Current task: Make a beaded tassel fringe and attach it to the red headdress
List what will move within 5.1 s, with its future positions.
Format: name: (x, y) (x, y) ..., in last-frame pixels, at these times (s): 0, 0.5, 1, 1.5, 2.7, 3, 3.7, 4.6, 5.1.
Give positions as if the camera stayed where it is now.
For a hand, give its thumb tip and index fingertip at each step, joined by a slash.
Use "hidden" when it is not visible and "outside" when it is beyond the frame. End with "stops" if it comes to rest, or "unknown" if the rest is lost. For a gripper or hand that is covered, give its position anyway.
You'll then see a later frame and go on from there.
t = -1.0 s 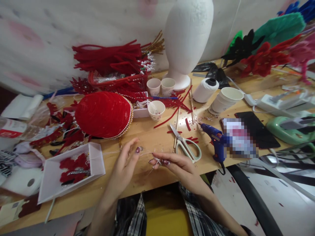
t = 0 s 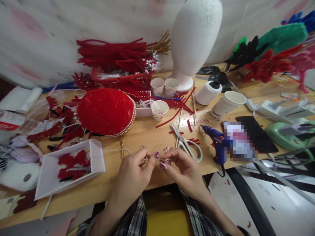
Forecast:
beaded tassel fringe on white cord: (163, 161) (162, 162) (159, 163) (159, 162) (160, 167) (162, 164) (163, 162) stops
left hand: (157, 155)/(153, 163) (160, 161)/(152, 180) (157, 162)/(149, 180) (142, 150)/(137, 167) (151, 164)/(155, 174) (143, 161)/(146, 177) (158, 158)/(160, 160) (154, 164)/(145, 182) (153, 164)/(145, 184)
right hand: (162, 165)/(161, 158) (162, 161)/(154, 154) (159, 164)/(152, 158) (158, 167)/(152, 154) (158, 173)/(153, 159) (162, 170)/(158, 157) (167, 165)/(159, 152) (166, 170)/(157, 156) (166, 169)/(153, 164)

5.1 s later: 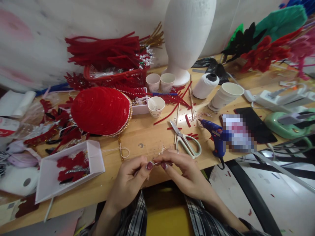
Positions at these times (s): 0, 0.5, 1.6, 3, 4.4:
beaded tassel fringe on white cord: (159, 158) (159, 164) (157, 145) (195, 129) (162, 131)
left hand: (150, 162)/(144, 181) (146, 162)/(142, 183) (150, 151)/(152, 155) unknown
right hand: (164, 165)/(151, 161) (165, 168)/(149, 165) (162, 148)/(163, 128) unknown

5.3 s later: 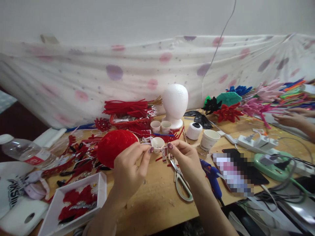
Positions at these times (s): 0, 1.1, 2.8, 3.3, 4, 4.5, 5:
beaded tassel fringe on white cord: (164, 152) (159, 153) (144, 133) (139, 132) (141, 139) (139, 140) (141, 137)
left hand: (149, 149)/(152, 152) (145, 148)/(147, 155) (134, 128)/(130, 138) (131, 128)/(127, 138) (131, 133)/(128, 143) (136, 133)/(131, 143) (134, 131)/(128, 142)
right hand: (167, 144)/(167, 151) (159, 151)/(158, 152) unknown

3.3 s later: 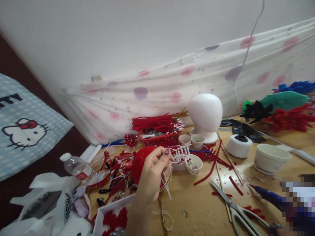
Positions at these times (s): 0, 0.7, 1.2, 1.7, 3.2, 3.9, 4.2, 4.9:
beaded tassel fringe on white cord: (181, 155) (187, 164) (185, 165) (186, 162) (184, 159) (211, 180) (223, 203) (209, 219)
left hand: (172, 150)/(167, 160) (176, 156)/(170, 168) (181, 156)/(172, 166) (180, 155)/(169, 165) (181, 157)/(170, 165) (215, 185)/(204, 197) (236, 210)/(220, 222) outside

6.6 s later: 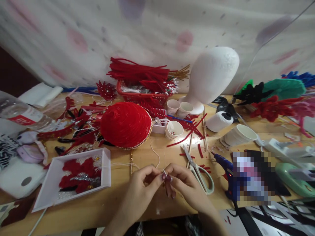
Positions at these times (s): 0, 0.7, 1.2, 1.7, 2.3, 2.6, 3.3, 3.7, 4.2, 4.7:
beaded tassel fringe on white cord: (167, 182) (167, 190) (182, 190) (169, 176) (164, 179) (166, 179) (166, 175) (166, 175) (164, 175) (158, 175)
short white cord piece: (157, 155) (163, 162) (167, 156) stops
left hand: (165, 173)/(164, 183) (160, 153)/(162, 155) (160, 144)/(160, 144) (162, 172)/(167, 173) (161, 175)/(161, 179) (160, 175)/(162, 179) (164, 170)/(154, 166) (166, 171)/(154, 168) (166, 175)/(159, 170) (161, 176)/(166, 167)
right hand: (163, 175)/(165, 184) (170, 185)/(172, 192) (186, 181)/(186, 187) (170, 171)/(170, 180) (167, 173)/(164, 180) (168, 173)/(164, 179) (171, 173)/(169, 181) (171, 175)/(168, 182) (170, 174)/(169, 181) (171, 176)/(168, 179)

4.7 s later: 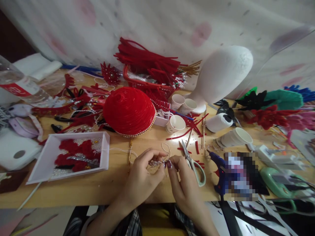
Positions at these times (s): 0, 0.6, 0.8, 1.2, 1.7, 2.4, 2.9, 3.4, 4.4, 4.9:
beaded tassel fringe on white cord: (158, 163) (163, 167) (161, 165) (164, 168) (164, 167) (169, 166) (175, 166) (172, 163) (173, 162) (168, 166)
left hand: (161, 165)/(167, 157) (166, 166)/(171, 163) (163, 163)/(168, 163) (162, 166)/(168, 169) (161, 166)/(167, 168) (166, 166)/(173, 163) (167, 168)/(175, 163) (167, 163)/(176, 162) (168, 164)/(174, 163) (163, 163)/(168, 171)
right hand: (170, 165)/(167, 168) (174, 163)/(170, 167) (173, 162)/(169, 166) (173, 168)/(172, 178) (175, 171)/(170, 172) (178, 167)/(175, 172) (177, 162)/(174, 170) (177, 160)/(171, 166) (177, 161)/(171, 165) (173, 166)/(168, 170)

